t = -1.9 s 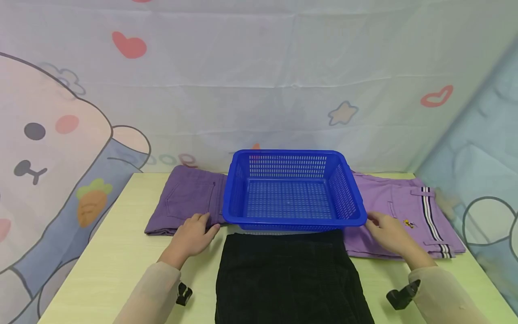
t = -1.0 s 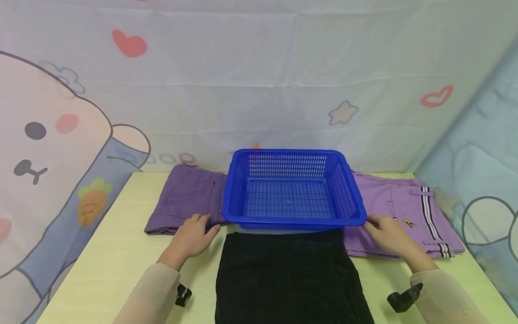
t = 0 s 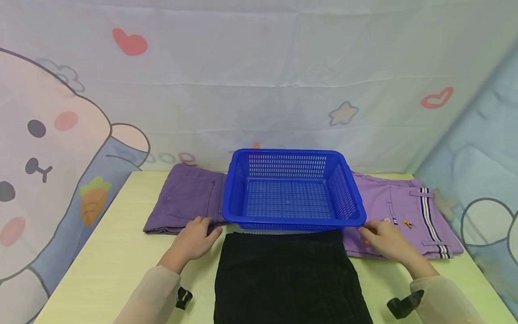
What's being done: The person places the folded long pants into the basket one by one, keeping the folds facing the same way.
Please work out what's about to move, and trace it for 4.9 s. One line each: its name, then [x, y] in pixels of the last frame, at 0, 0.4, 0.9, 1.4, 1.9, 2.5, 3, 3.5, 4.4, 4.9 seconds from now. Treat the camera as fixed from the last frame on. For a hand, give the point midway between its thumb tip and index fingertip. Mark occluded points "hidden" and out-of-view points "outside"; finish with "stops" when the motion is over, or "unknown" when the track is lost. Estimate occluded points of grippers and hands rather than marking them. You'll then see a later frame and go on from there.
left hand: [217, 220] [218, 220] [219, 221] [220, 231] [221, 234] [226, 237] [227, 240] [229, 242] [232, 241] [234, 242]
right hand: [350, 228] [349, 231] [348, 235] [348, 238] [347, 241] [344, 244] [340, 249] [340, 250] [339, 248] [335, 252]

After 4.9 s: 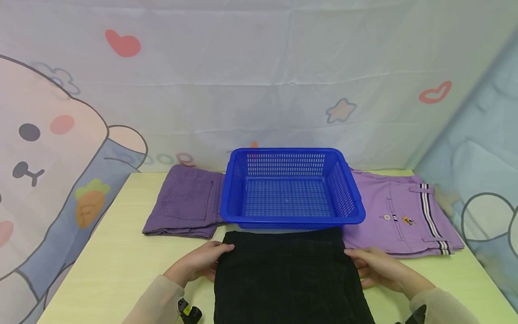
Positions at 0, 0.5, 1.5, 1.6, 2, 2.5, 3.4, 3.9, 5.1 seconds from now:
left hand: [233, 243] [238, 246] [240, 261] [240, 260] [240, 258] [240, 264] [240, 263] [241, 262] [241, 258]
right hand: [336, 250] [332, 253] [326, 260] [326, 260] [326, 259] [328, 257] [328, 256] [329, 256] [333, 257]

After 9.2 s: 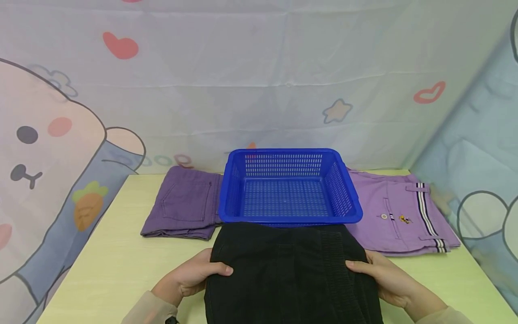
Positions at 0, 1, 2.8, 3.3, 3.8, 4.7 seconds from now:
left hand: [236, 258] [236, 259] [235, 255] [236, 253] [236, 251] [236, 246]

